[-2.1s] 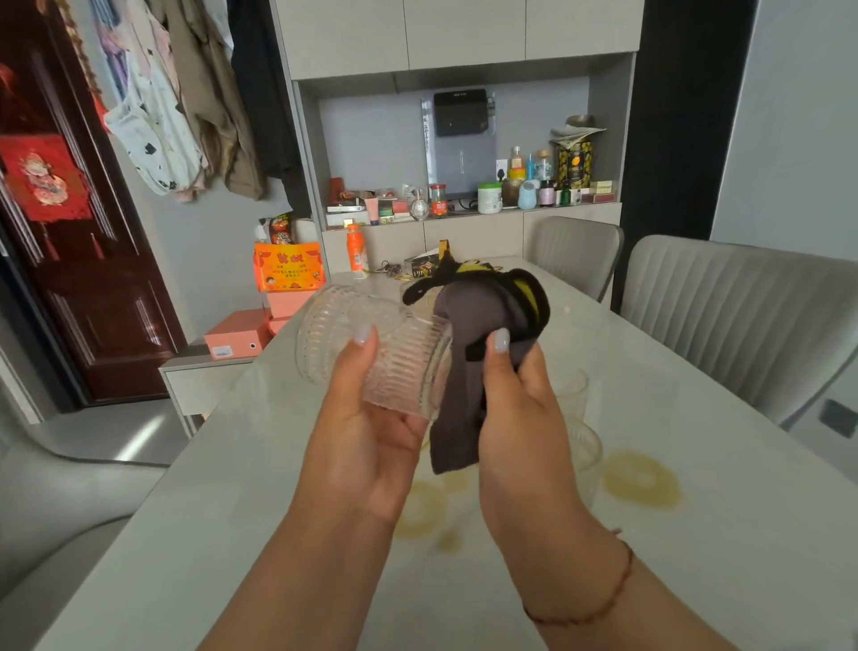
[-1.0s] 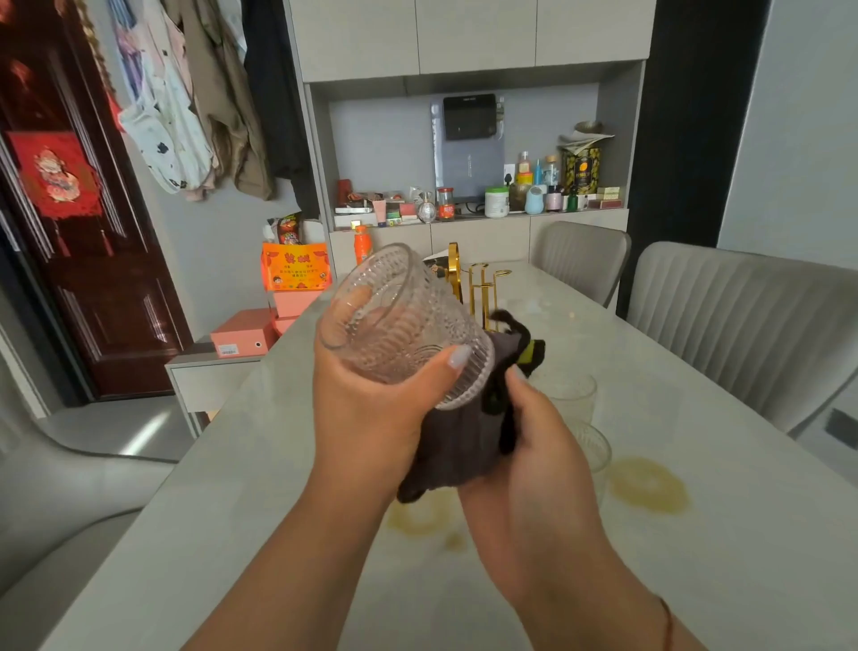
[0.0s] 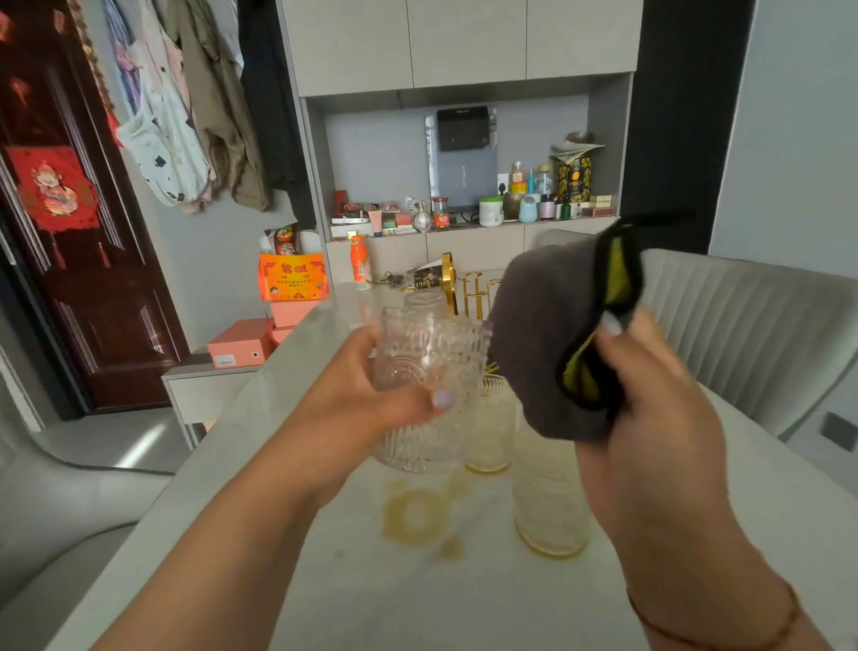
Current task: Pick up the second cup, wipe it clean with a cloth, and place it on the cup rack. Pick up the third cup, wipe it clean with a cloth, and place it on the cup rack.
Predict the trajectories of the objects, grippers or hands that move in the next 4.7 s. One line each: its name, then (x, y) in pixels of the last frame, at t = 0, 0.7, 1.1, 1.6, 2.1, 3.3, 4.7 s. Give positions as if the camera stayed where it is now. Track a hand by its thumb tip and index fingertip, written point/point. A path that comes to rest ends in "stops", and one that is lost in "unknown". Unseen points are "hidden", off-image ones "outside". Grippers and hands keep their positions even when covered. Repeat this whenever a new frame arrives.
gray and yellow cloth: (563, 336) (561, 302) (522, 249) (521, 255) (494, 301) (486, 324) (625, 393)
clear patterned glass cup: (429, 389) (506, 344) (463, 267) (380, 227) (398, 261) hidden (415, 303)
left hand: (451, 411)/(430, 328) (498, 359)/(504, 362) (451, 280)/(442, 283) (375, 207)/(348, 218) (409, 237)/(370, 225) (435, 284)/(397, 288) (611, 505)/(536, 445)
right hand: (582, 320)/(553, 271) (565, 268)/(563, 262) (522, 210)/(522, 201) (550, 204)/(540, 201) (517, 259)/(501, 267) (496, 291)/(486, 292) (676, 353)/(650, 332)

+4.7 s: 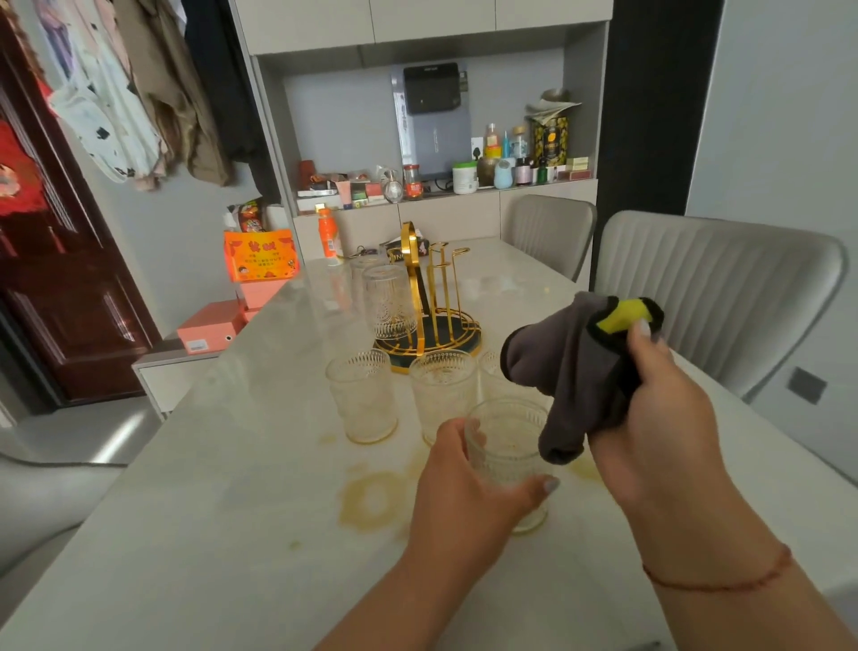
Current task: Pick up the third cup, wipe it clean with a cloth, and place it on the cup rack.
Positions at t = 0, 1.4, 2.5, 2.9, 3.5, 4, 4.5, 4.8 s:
gray and yellow cloth: (579, 365) (493, 394) (460, 384) (462, 396) (462, 389) (457, 399) (475, 411) (459, 390)
clear patterned glass cup: (509, 460) (408, 416) (422, 422) (415, 411) (418, 407) (419, 414) (436, 404) (411, 417)
left hand: (566, 482)/(493, 422) (388, 378)/(421, 368) (434, 383)/(419, 353) (434, 374)/(389, 340) (443, 367)/(417, 344) (396, 356)/(402, 357) (389, 351)/(400, 350) (411, 385)/(402, 357)
right hand: (631, 320)/(605, 298) (499, 384)/(481, 336) (465, 345)/(424, 334) (457, 377)/(452, 337) (460, 354)/(452, 338) (449, 381)/(444, 344) (487, 358)/(471, 370) (438, 393)/(442, 341)

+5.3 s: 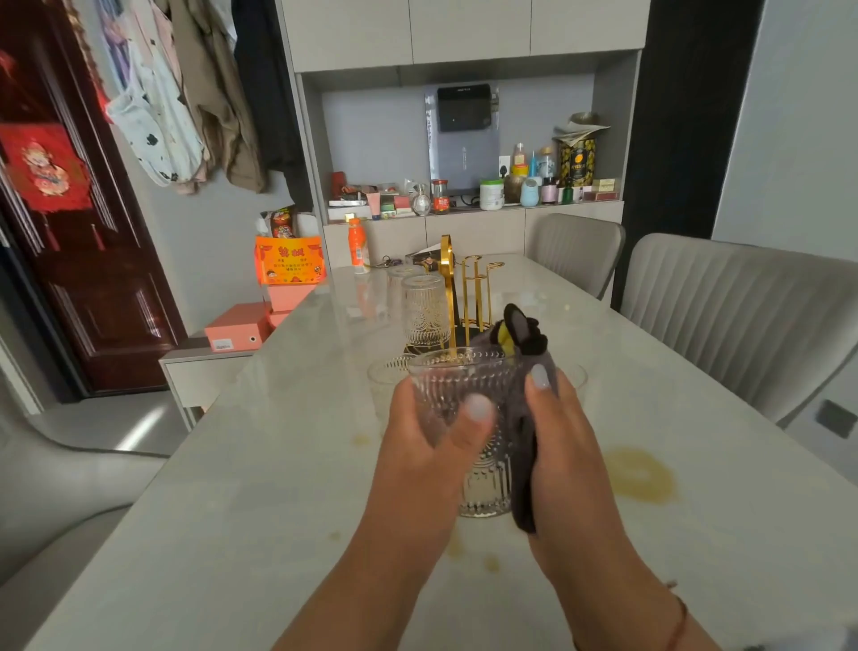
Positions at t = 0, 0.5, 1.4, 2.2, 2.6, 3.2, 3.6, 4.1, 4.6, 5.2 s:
gray and yellow cloth: (520, 403) (504, 434) (554, 375) (485, 442) (473, 470) (449, 436) (491, 412) (510, 420) (507, 431) (503, 428)
clear patterned glass cup: (465, 430) (410, 379) (430, 399) (462, 454) (469, 466) (460, 430) (491, 412) (507, 418) (497, 423) (495, 421)
left hand: (510, 404)/(477, 366) (404, 345)/(433, 327) (482, 426)/(426, 346) (490, 499)/(504, 398) (498, 490)/(521, 422) (459, 393)/(469, 422) (492, 462)/(463, 360) (513, 479)/(486, 369) (493, 430)/(475, 381) (488, 432)/(476, 380)
right hand: (523, 366)/(493, 337) (509, 388)/(463, 374) (559, 342)/(548, 305) (469, 540)/(477, 499) (493, 566)/(439, 467) (483, 505)/(445, 448) (487, 458)/(454, 424) (527, 484)/(473, 434) (522, 538)/(454, 433) (506, 537)/(451, 443)

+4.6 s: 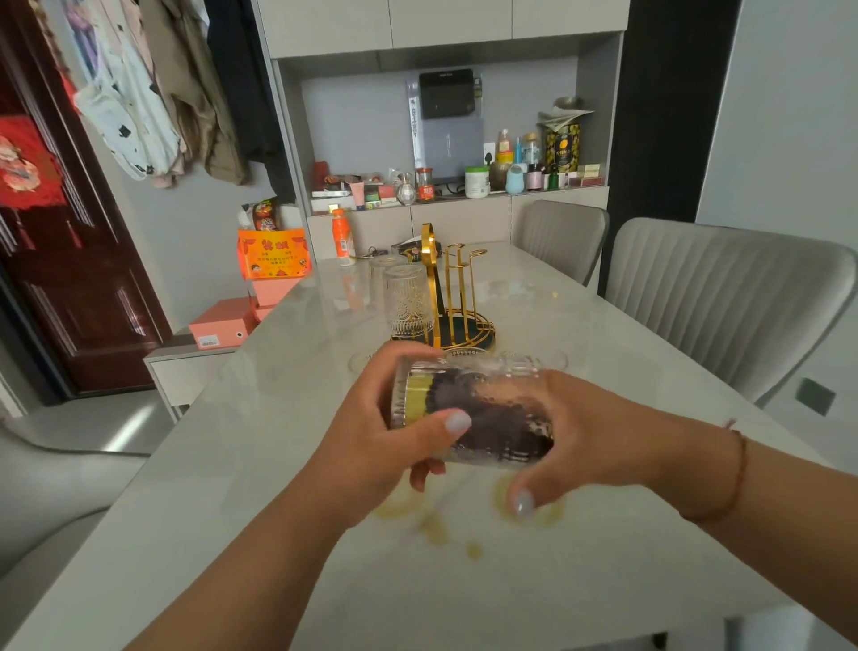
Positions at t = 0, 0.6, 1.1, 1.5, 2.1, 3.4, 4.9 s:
gray and yellow cloth: (480, 419) (476, 416) (454, 412) (479, 421) (541, 379) (493, 367) (476, 363)
left hand: (466, 418)/(450, 369) (461, 420)/(451, 368) (465, 418)/(445, 370) (495, 504)/(472, 342) (441, 458)/(424, 348) (489, 464)/(533, 426) (516, 466)/(502, 402)
right hand: (494, 525)/(429, 422) (478, 525)/(425, 433) (482, 560)/(417, 429) (474, 464)/(443, 422) (551, 295)/(531, 356) (456, 312)/(483, 361) (437, 324)/(484, 350)

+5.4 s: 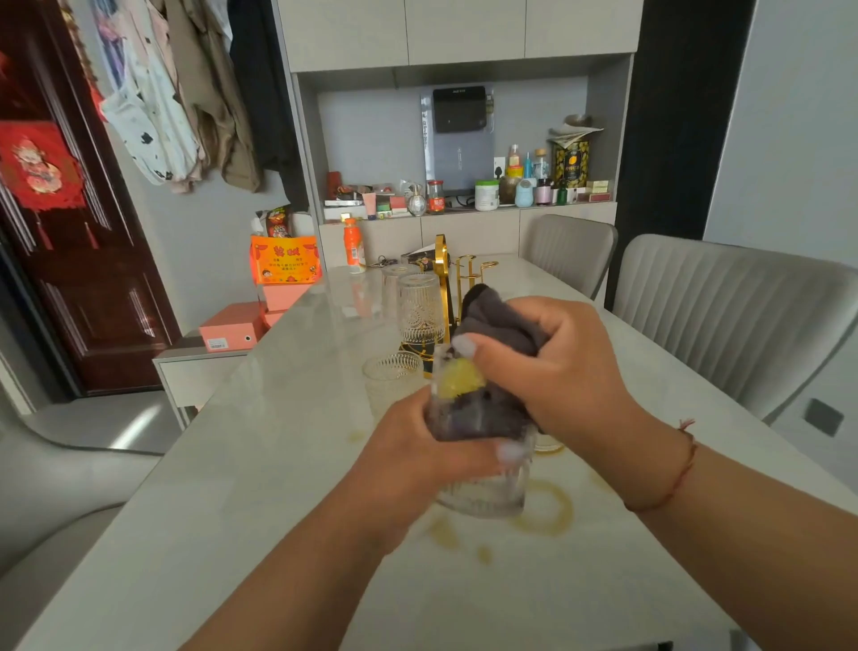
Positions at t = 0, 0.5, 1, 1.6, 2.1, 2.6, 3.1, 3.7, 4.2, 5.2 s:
gray and yellow cloth: (488, 365) (500, 374) (563, 422) (531, 446) (545, 421) (536, 440) (533, 437) (547, 374) (548, 344) (481, 299)
clear patterned glass cup: (481, 432) (491, 452) (417, 378) (434, 369) (441, 365) (449, 372) (410, 359) (484, 417) (482, 338) (405, 212)
left hand: (524, 460)/(520, 411) (533, 474)/(526, 418) (456, 381)/(432, 328) (495, 386)/(427, 325) (483, 400)/(434, 327) (492, 406)/(440, 319) (447, 380)/(395, 310) (504, 424)/(504, 393) (474, 358)/(440, 340) (414, 197)/(377, 181)
right hand: (452, 339)/(495, 361) (477, 340)/(500, 366) (613, 369)/(581, 351) (573, 398)/(509, 367) (590, 377)/(515, 343) (557, 386)/(498, 356) (544, 417)/(512, 380) (525, 361)/(517, 346) (551, 306)/(530, 320) (510, 251)/(475, 256)

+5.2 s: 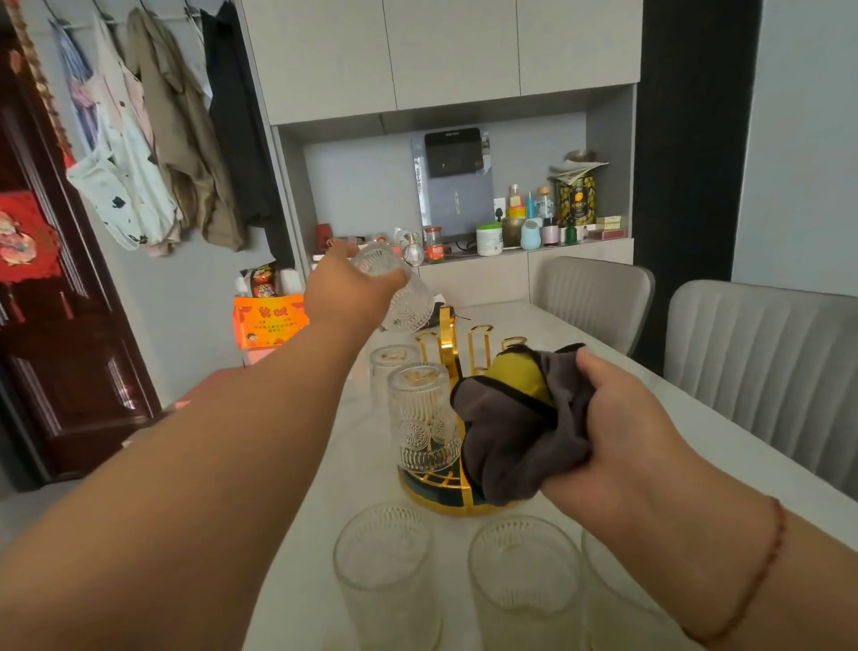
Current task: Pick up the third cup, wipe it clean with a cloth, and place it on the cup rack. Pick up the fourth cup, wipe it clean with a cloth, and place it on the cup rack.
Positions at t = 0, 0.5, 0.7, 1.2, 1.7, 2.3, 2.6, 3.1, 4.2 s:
gray and yellow cloth: (520, 421) (517, 411) (516, 411) (525, 413) (537, 426) (584, 501) (652, 596) outside outside
clear patterned glass cup: (394, 287) (422, 316) (426, 336) (426, 341) stops
clear patterned glass cup: (389, 580) (389, 580) (389, 580) (389, 580) (389, 580) (389, 580) (389, 580) (382, 601) outside
left hand: (407, 262)/(356, 243) (442, 309)/(410, 292) (446, 339)/(421, 316) (441, 341)/(425, 328) (415, 325)/(391, 317) (367, 504)/(340, 462) (432, 640)/(350, 522) (411, 558)/(393, 515) outside/(453, 576)
right hand: (561, 344)/(504, 351) (552, 351)/(512, 365) (546, 356)/(510, 373) (554, 358)/(520, 369) (573, 354)/(531, 364) (645, 402)/(566, 395) (739, 473)/(661, 460) outside/(588, 546) outside

